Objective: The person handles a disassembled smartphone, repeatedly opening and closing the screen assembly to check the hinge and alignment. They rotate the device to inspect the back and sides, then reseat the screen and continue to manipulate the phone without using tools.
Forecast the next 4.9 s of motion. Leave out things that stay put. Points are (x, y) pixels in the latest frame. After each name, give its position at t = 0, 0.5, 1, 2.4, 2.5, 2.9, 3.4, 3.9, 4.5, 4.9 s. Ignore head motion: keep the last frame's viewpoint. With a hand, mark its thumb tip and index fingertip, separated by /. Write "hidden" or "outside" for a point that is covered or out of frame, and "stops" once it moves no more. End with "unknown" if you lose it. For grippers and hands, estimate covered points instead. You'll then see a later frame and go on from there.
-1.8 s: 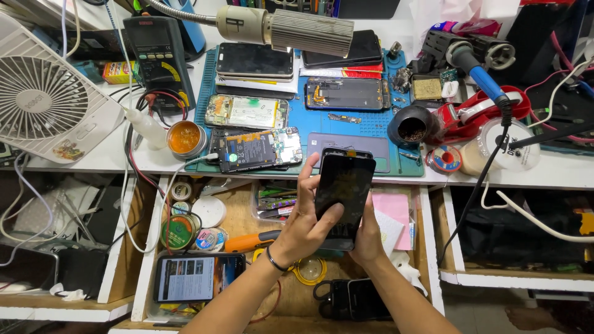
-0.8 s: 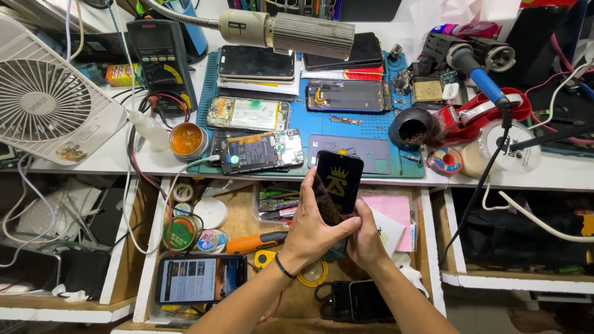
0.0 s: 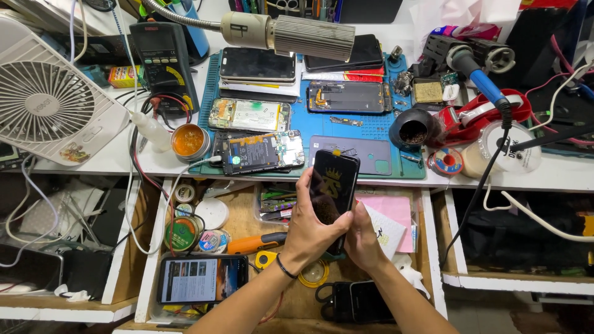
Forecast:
black phone screen with gold crown logo: (333, 195) (323, 192) (323, 197) (340, 202) (345, 201) (355, 199) (366, 217) (372, 221) (370, 225) (367, 223)
smartphone body frame: (336, 197) (346, 191) (349, 191) (345, 197) (347, 198) (348, 203) (345, 210) (349, 215) (347, 218) (344, 217)
left hand: (352, 217)/(313, 166) (345, 218)/(301, 167) (351, 224)/(303, 170) (336, 203)/(319, 172) (331, 201)/(325, 176) (338, 207)/(337, 187) (308, 185)/(311, 175) (335, 181)/(334, 165) (327, 187)/(330, 173) (329, 175)/(327, 170)
right hand: (358, 207)/(328, 184) (373, 202)/(341, 178) (373, 203)/(339, 180) (361, 201)/(359, 178) (370, 204)/(381, 165) (396, 211)/(357, 185) (381, 208)/(348, 188) (385, 207)/(354, 189) (383, 209)/(349, 200) (381, 209)/(350, 196)

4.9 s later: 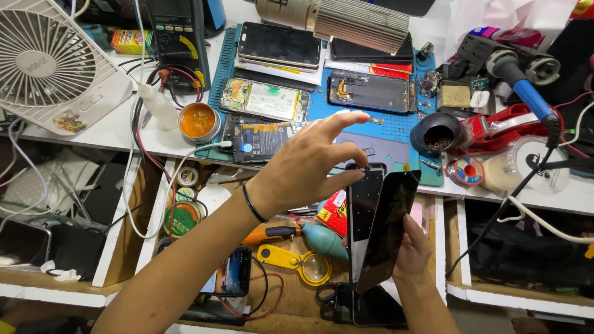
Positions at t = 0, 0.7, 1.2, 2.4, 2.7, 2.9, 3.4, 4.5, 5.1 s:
black phone screen with gold crown logo: (389, 228) (385, 220) (408, 199) (396, 191) (395, 188) (391, 188) (355, 176) (389, 194) (390, 194)
smartphone body frame: (364, 219) (361, 215) (386, 192) (396, 195) (396, 191) (392, 191) (401, 183) (399, 188) (396, 193)
left hand: (362, 175)/(360, 170) (371, 162)/(363, 159) (345, 114)/(343, 113) (397, 246)/(382, 167) (389, 236)/(378, 164) (384, 227)/(370, 161) (371, 223)/(316, 156) (381, 230)/(357, 178) (377, 229)/(355, 177)
right hand: (405, 215)/(372, 197) (401, 211)/(376, 198) (428, 198)/(412, 181) (406, 194)/(381, 181) (401, 197)/(384, 175) (404, 203)/(382, 173) (446, 213)/(415, 163) (425, 226)/(412, 175) (435, 231)/(448, 179)

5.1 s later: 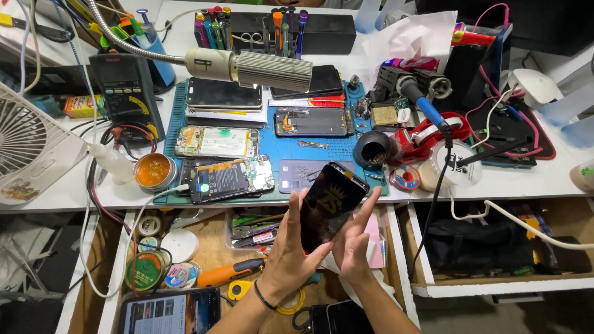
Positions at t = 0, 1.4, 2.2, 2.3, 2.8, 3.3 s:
black phone screen with gold crown logo: (329, 208) (334, 203) (332, 202) (330, 202) (343, 202) (343, 205)
left hand: (329, 243)/(292, 198) (332, 245)/(303, 193) (332, 243)/(307, 191) (333, 245)/(307, 192) (297, 216)/(308, 203) (309, 229)/(292, 251)
right hand: (368, 234)/(377, 187) (368, 236)/(374, 186) (337, 217)/(367, 179) (335, 215)/(367, 178) (356, 204)/(377, 172) (358, 204)/(376, 170)

